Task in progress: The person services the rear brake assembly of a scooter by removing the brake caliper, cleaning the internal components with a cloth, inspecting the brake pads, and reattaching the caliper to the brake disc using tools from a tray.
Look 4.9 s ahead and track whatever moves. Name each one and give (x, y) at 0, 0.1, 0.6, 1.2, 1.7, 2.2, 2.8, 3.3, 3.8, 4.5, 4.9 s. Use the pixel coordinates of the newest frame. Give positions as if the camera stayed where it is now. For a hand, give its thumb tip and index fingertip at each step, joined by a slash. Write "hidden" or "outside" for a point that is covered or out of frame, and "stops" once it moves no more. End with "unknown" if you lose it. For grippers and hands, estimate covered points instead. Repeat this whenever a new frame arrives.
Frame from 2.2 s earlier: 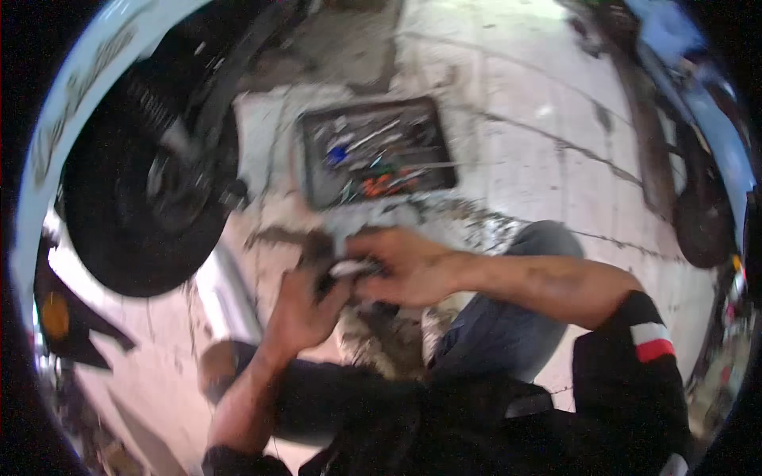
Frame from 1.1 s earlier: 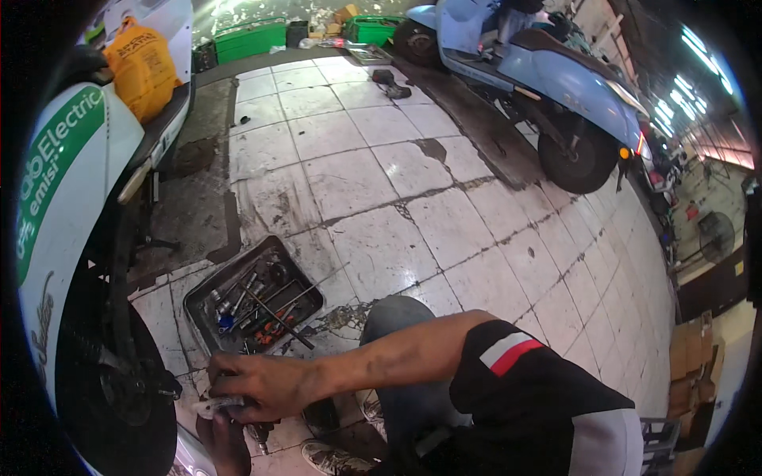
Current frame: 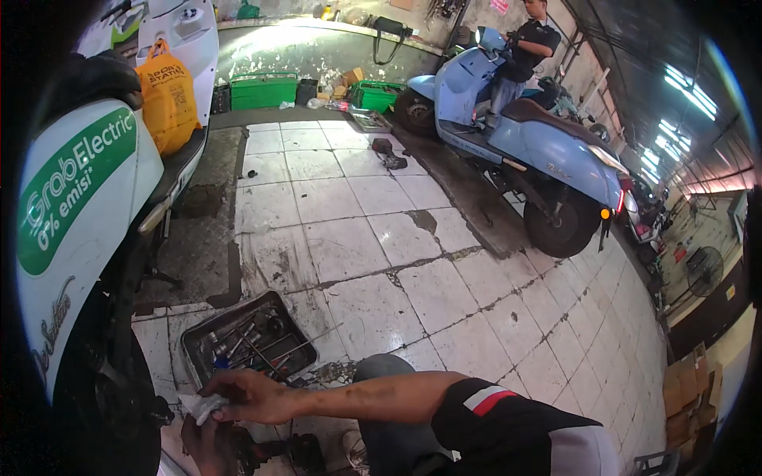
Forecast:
dark brake pad: hidden hidden hidden hidden (219, 443) (236, 447) hidden hidden hidden hidden hidden
small clear plastic wrapper: (200, 406) (199, 406) (194, 415) (178, 435) (215, 442) (233, 448) (244, 447) (236, 442) (216, 441) (206, 440) (223, 427)
left hand: (204, 413)/(195, 397) (209, 412)/(193, 397) (191, 420)/(200, 402) (175, 431)/(176, 417) (207, 439)/(211, 436) (228, 450)/(226, 437) (242, 454)/(249, 451) (244, 451)/(244, 442) (216, 446)/(212, 437) (188, 426)/(190, 425) (212, 426)/(216, 421)
right hand: (220, 414)/(204, 391) (219, 412)/(203, 389) (212, 416)/(196, 394) (210, 442)/(197, 426) (236, 462)/(202, 431) (253, 455)/(228, 435) (260, 450)/(249, 437) (252, 446)/(238, 429) (236, 448)/(231, 431) (221, 444)/(215, 424) (235, 432)/(215, 409)

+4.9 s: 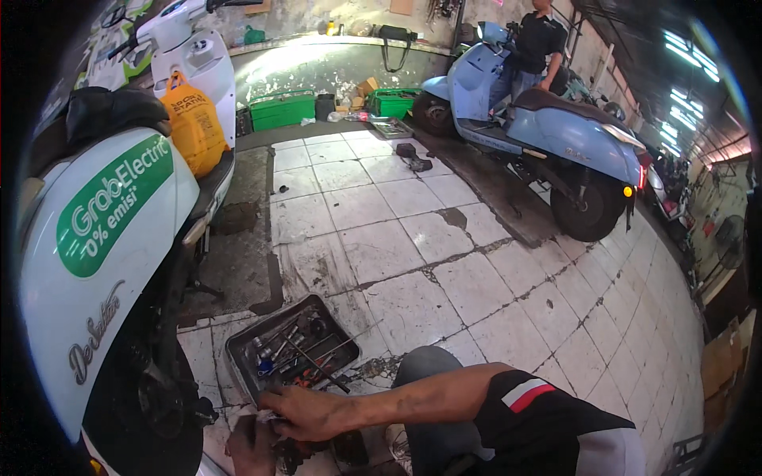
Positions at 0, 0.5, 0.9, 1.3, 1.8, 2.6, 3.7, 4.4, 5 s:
black brake caliper: (204, 413) (204, 413) (204, 413) (204, 413) (204, 413) (204, 413) (204, 413) (225, 416) (192, 411)
dark brake pad: hidden hidden (264, 410) (257, 418) (242, 411) (274, 412) hidden hidden hidden
small clear plastic wrapper: (268, 419) (270, 414) (255, 411) (245, 416) (213, 415) hidden hidden hidden hidden
left hand: (258, 419)/(262, 415) (271, 437)/(279, 435) (251, 413)/(251, 410) (233, 415)/(244, 416) (196, 414)/(203, 415) (296, 415)/(280, 402) (322, 453)/(326, 450) (192, 422)/(200, 419) (147, 413)/(183, 373)
right hand: (280, 422)/(261, 402) (269, 409)/(252, 391) (268, 420)/(263, 392) (269, 422)/(261, 400) (266, 414)/(265, 402) (275, 403)/(277, 390) (302, 423)/(281, 400) (202, 387)/(215, 402) (236, 361)/(247, 373)

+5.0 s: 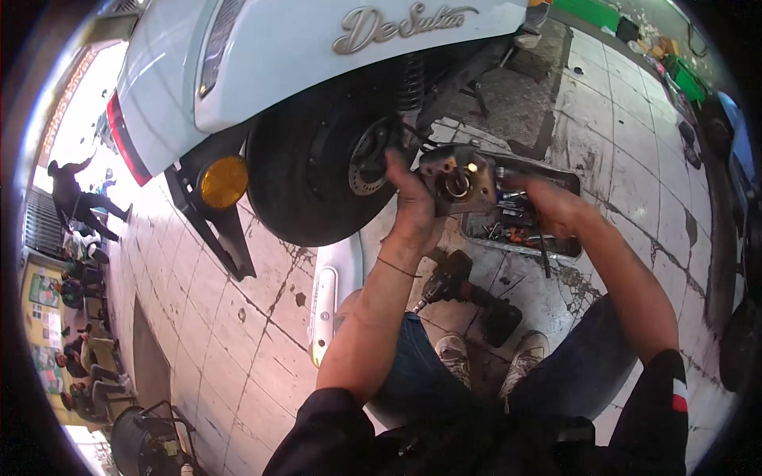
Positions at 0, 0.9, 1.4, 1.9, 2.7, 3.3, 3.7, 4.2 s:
black brake caliper: (457, 180) (490, 162) (495, 151) (506, 147) (503, 150) (497, 159) (497, 162) (489, 169)
dark brake pad: hidden (543, 211) (559, 202) (527, 184) (510, 177) (505, 171) (500, 174) (491, 182)
left hand: (387, 148)/(457, 141) (511, 167)/(495, 147) (453, 134)/(481, 136) (456, 126)/(506, 129) (485, 146)/(489, 139) (485, 150)/(485, 137) (477, 145)/(478, 141) (464, 147)/(470, 144)
right hand: (507, 171)/(499, 189) (551, 207)/(540, 185) (564, 207)/(548, 192) (514, 188)/(520, 169) (511, 184)/(537, 156) (515, 174)/(529, 151) (523, 170)/(535, 150) (520, 171)/(530, 168)

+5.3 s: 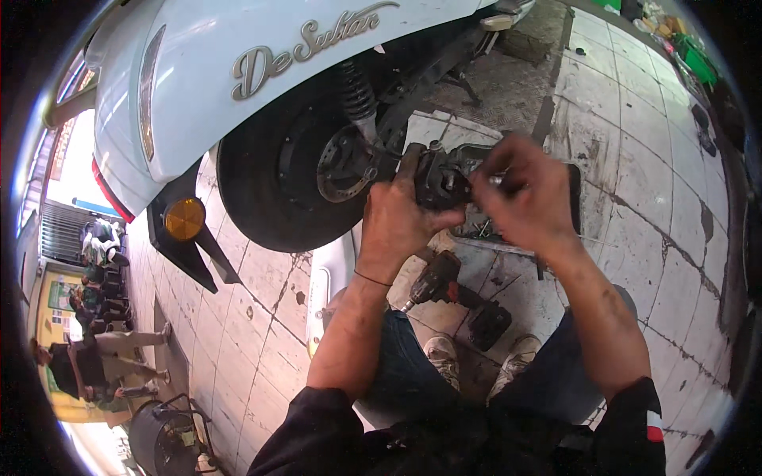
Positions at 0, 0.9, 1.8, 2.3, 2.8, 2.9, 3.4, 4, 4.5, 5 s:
left hand: (457, 215)/(420, 146) (460, 201)/(413, 142) (455, 214)/(413, 146) (464, 216)/(413, 147) (472, 208)/(418, 140) (474, 207)/(418, 138) (470, 211)/(418, 142) (477, 221)/(421, 148) (475, 210)/(420, 142) (479, 204)/(421, 141)
right hand: (474, 176)/(483, 162) (455, 186)/(462, 165) (462, 195)/(458, 183) (429, 126)/(438, 148) (452, 191)/(462, 171) (458, 199)/(465, 177) (462, 208)/(460, 190) (434, 132)/(450, 154) (460, 184)/(457, 159) (466, 208)/(464, 195)

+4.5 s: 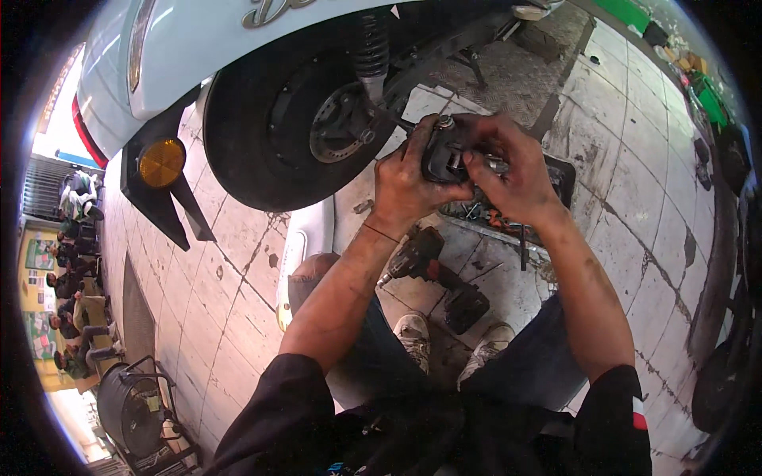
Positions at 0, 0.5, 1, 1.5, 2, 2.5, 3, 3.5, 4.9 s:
black brake caliper: (449, 151) (452, 151) (448, 157) (455, 153) (453, 158) (455, 157) (453, 158) (419, 134) (438, 123)
left hand: (476, 191)/(433, 112) (482, 186)/(435, 111) (478, 185)/(438, 114) (470, 185)/(438, 118) (458, 191)/(439, 124) (456, 192)/(434, 131) (454, 197)/(432, 127) (443, 157)/(423, 102) (418, 95)/(447, 97)
right hand: (469, 162)/(470, 136) (472, 187)/(472, 174) (452, 106)/(457, 126) (445, 163)/(452, 131) (454, 159)/(455, 122) (460, 144)/(454, 121) (464, 140)/(447, 129) (452, 166)/(440, 157) (497, 168)/(496, 151)

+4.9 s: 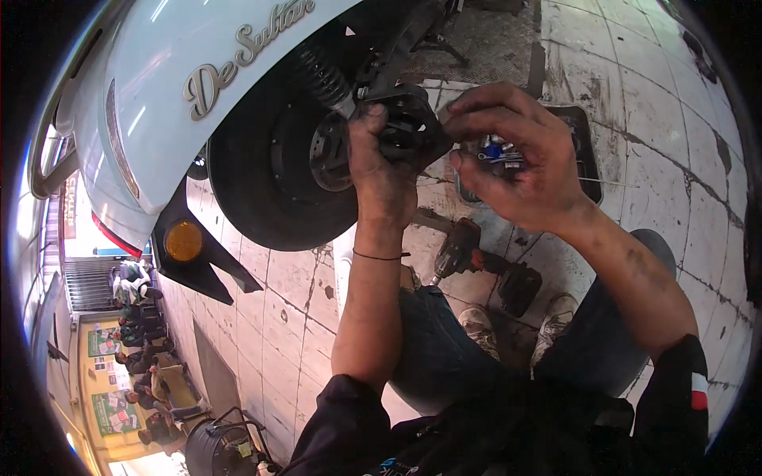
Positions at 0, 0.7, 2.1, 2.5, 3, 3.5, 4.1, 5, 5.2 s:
black brake caliper: (402, 123) (425, 116) (427, 101) (424, 102) (414, 81) (401, 79) (404, 93) (418, 93) (407, 97)
dark brake pad: hidden (458, 124) (439, 103) (430, 108) (415, 80) (403, 78) (404, 92) (423, 101) (407, 101)
left hand: (369, 106)/(402, 94) (402, 83)/(424, 83) (402, 134)/(434, 63) (414, 135)/(434, 57) (390, 109)/(387, 45) (415, 100)/(360, 82) (418, 113)/(374, 67) (422, 122)/(388, 59) (419, 122)/(379, 67)
right hand: (468, 143)/(456, 127) (457, 137)/(454, 102) (451, 128)/(460, 96) (447, 129)/(459, 99) (423, 103)/(436, 76) (431, 90)/(432, 75) (439, 85)/(438, 67) (445, 93)/(441, 78) (442, 98)/(437, 77)

